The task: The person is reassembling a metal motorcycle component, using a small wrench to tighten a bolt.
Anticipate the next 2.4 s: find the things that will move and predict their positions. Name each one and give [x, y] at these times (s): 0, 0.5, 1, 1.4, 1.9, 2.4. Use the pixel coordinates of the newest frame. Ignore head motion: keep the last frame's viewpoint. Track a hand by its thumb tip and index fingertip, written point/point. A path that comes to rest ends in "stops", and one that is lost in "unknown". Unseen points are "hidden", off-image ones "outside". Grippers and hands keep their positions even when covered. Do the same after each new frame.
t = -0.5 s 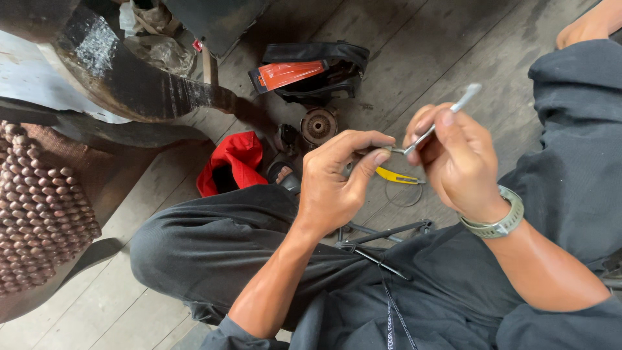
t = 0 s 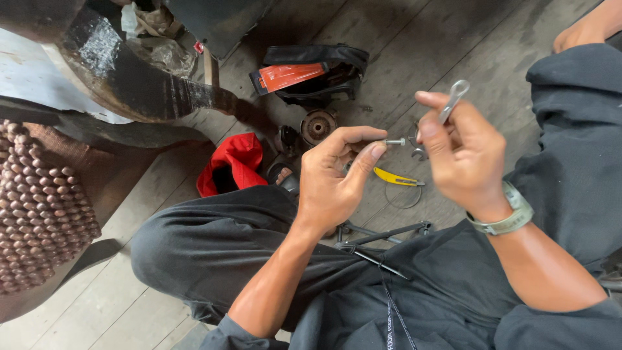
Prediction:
small silver wrench: [440, 119] [401, 145] stops
silver hex bolt: [394, 142] [385, 132] stops
left hand: [380, 148]/[382, 136] [371, 142]/[371, 130] [373, 143]/[371, 132] [376, 144]/[374, 132] [376, 142]/[374, 130] [376, 139]/[373, 124]
right hand: [428, 121]/[422, 100] [389, 146]/[392, 110] [392, 144]/[399, 111] [396, 145]/[399, 111] [396, 148]/[393, 111] [399, 146]/[392, 110]

